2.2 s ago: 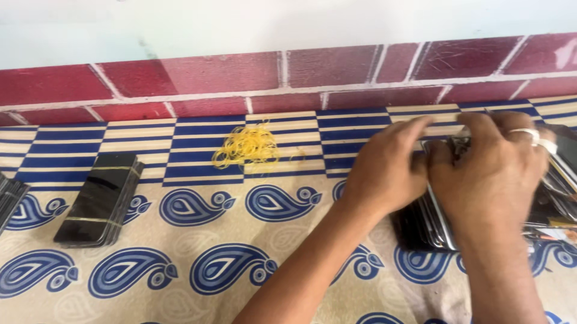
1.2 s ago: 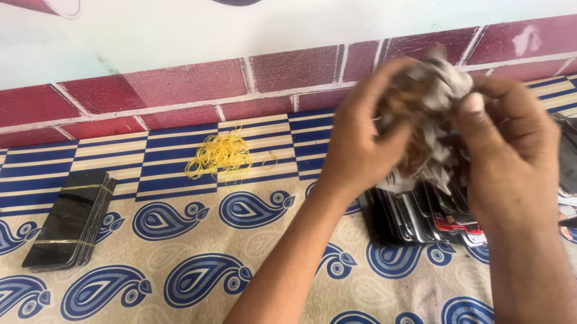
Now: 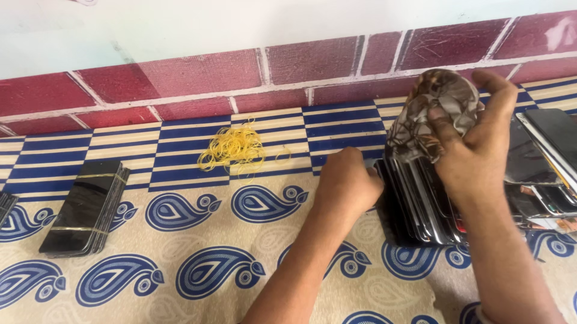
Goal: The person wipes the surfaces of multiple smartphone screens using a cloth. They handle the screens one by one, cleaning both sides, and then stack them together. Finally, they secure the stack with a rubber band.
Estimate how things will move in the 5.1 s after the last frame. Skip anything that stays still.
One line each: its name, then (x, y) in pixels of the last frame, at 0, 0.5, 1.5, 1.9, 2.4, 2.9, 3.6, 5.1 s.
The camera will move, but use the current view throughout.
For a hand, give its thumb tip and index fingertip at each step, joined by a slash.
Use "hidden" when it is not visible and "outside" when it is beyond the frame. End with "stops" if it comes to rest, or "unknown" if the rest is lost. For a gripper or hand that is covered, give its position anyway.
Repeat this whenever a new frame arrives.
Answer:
brown and white patterned cloth: (433, 115) (425, 123) (396, 133) (363, 140) (318, 160) (296, 183) (289, 181) (287, 198)
black phone screen: (387, 209) (391, 211) (326, 169) (286, 162) (286, 151) (281, 146) (282, 149) (283, 153)
left hand: (372, 171)/(360, 170) (375, 181)/(362, 159) (310, 147)/(309, 128) (289, 128)/(307, 132) (289, 141)/(259, 116) (266, 134)/(291, 128) (259, 135)/(306, 132) (259, 136)/(303, 126)
right hand: (438, 114)/(476, 76) (429, 120)/(455, 105) (398, 130)/(418, 110) (363, 142)/(376, 110) (319, 162)/(323, 129) (297, 187)/(293, 156) (303, 194)/(282, 161) (300, 208)/(281, 170)

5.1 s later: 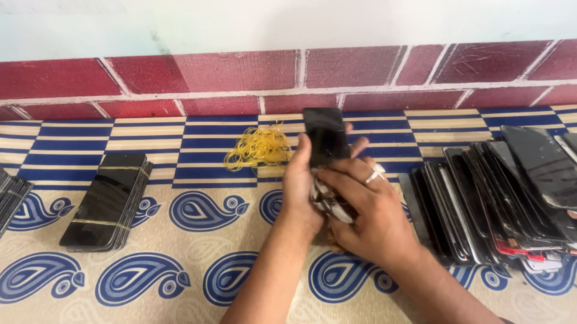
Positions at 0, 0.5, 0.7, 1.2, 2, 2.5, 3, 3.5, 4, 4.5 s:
brown and white patterned cloth: (330, 200) (333, 203) (348, 165) (344, 178) (221, 215) (233, 217) (352, 166) (425, 160) (441, 158) (445, 155)
black phone screen: (327, 153) (328, 154) (347, 161) (332, 155) (202, 221) (209, 222) stops
phone screen with silver back and orange cable: (412, 209) (412, 209) (412, 209) (412, 209) (412, 209) (412, 209) (412, 209) (412, 209) (424, 219) (423, 217)
left hand: (299, 134)/(347, 127) (297, 135)/(336, 124) (322, 142)/(356, 141) (320, 131)/(345, 140) (201, 204)/(204, 205) (210, 205)/(179, 208) (327, 147)/(326, 149) (397, 164)/(398, 159) (407, 188)/(404, 177) (418, 185)/(401, 169)
right hand: (340, 211)/(325, 171) (339, 216)/(328, 174) (355, 178)/(347, 134) (349, 193)/(345, 150) (229, 227)/(219, 194) (243, 231)/(230, 196) (344, 171)/(344, 142) (422, 146)/(432, 130) (440, 144)/(452, 128) (445, 143)/(456, 126)

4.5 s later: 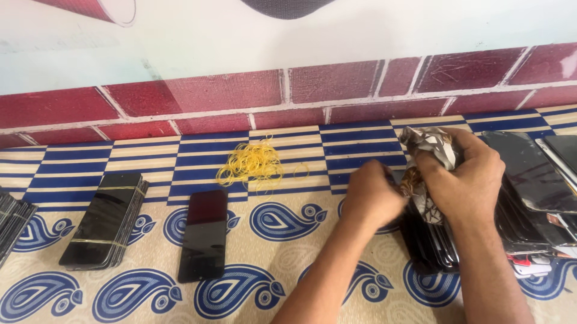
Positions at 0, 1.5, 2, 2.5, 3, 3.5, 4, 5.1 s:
brown and white patterned cloth: (426, 164) (325, 176) (322, 197) (323, 211) (315, 215) (314, 209) (323, 199) (327, 200)
phone screen with silver back and orange cable: (408, 225) (316, 185) (314, 173) (311, 170) (305, 171) stops
left hand: (404, 193)/(388, 179) (301, 151)/(329, 143) (292, 151)/(332, 144) (286, 156)/(309, 139) (276, 153)/(297, 133) (265, 153)/(287, 134) (279, 153)/(300, 136) (279, 149)/(293, 126)
right hand: (424, 152)/(435, 135) (323, 193)/(318, 151) (332, 202)/(316, 168) (339, 215)/(319, 184) (324, 222)/(312, 189) (323, 216)/(312, 184) (332, 203)/(323, 171) (335, 206)/(327, 175)

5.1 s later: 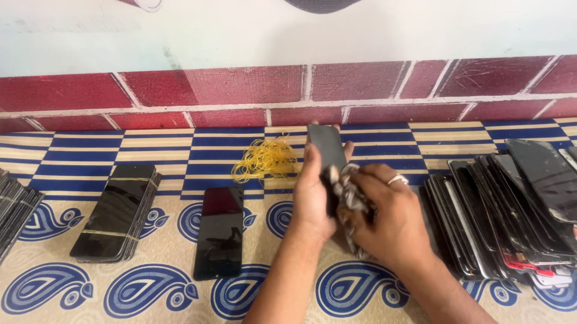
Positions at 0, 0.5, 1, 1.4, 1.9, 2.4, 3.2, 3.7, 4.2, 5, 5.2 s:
brown and white patterned cloth: (352, 200) (407, 162) (355, 191) (383, 206) (393, 184) (374, 192) (287, 211) (276, 207) (299, 196) (326, 179) (367, 162)
phone screen with silver back and orange cable: (327, 167) (351, 172) (332, 180) (311, 168) (338, 165) (328, 170) (224, 208) (220, 218) (224, 214) (221, 221) (221, 223)
left hand: (305, 145)/(318, 122) (339, 150)/(341, 132) (323, 142)/(345, 151) (305, 133)/(320, 142) (325, 139)/(329, 148) (342, 157)/(329, 147) (235, 203)/(219, 168) (224, 220)/(193, 210) (243, 221)/(209, 214) (280, 184)/(245, 165) (344, 160)/(330, 145)
right hand: (359, 207)/(353, 174) (410, 152)/(402, 140) (356, 183)/(356, 164) (378, 195)/(363, 195) (392, 172)/(380, 158) (371, 186)/(360, 171) (283, 201)/(287, 190) (271, 195)/(275, 190) (294, 188)/(293, 184) (326, 171)/(322, 162) (371, 163)/(364, 148)

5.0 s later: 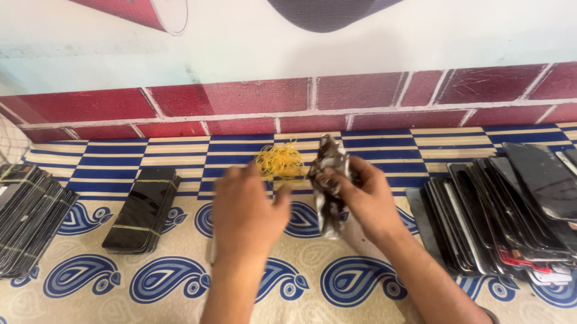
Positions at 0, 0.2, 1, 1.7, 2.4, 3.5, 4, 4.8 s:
brown and white patterned cloth: (330, 183) (369, 166) (499, 157) (496, 157) (462, 163) (367, 225) (383, 160) (370, 183)
phone screen with grey and black back: (422, 225) (427, 226) (448, 232) (448, 232) (409, 204) (340, 170) (373, 186) (356, 167)
left hand: (288, 187)/(255, 170) (346, 165)/(333, 151) (458, 196)/(443, 199) (455, 203)/(449, 216) (390, 174)/(388, 177) (323, 142)/(329, 127) (355, 149)/(377, 132) (337, 145)/(365, 130)
right hand: (329, 175)/(326, 167) (372, 167)/(365, 154) (517, 158)/(501, 130) (515, 160)/(496, 133) (481, 170)/(467, 138) (373, 220)/(353, 192) (385, 171)/(384, 137) (378, 195)/(372, 161)

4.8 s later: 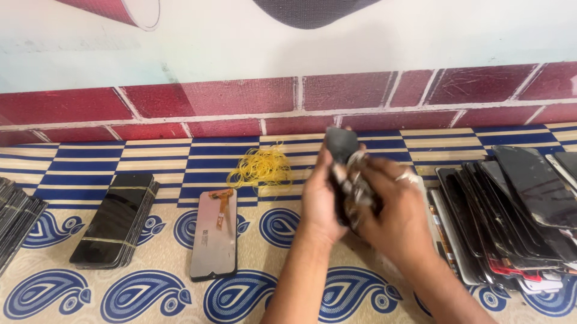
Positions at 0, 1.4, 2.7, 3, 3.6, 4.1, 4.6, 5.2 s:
brown and white patterned cloth: (357, 187) (359, 186) (406, 165) (393, 159) (373, 176) (360, 188) (419, 175) (363, 189)
phone screen with grey and black back: (342, 171) (340, 174) (365, 156) (375, 152) (361, 147) (351, 147) (346, 154) (309, 156)
left hand: (322, 147)/(351, 132) (326, 152)/(353, 142) (363, 181)/(358, 132) (373, 180)/(379, 136) (336, 146)/(363, 128) (326, 144)/(357, 135) (341, 150)/(345, 145) (327, 169)/(295, 158)
right hand: (365, 200)/(359, 164) (363, 191)/(358, 160) (422, 167)/(424, 137) (412, 174)/(408, 137) (377, 190)/(373, 158) (368, 202)/(361, 166) (432, 157)/(417, 154) (361, 177)/(357, 168)

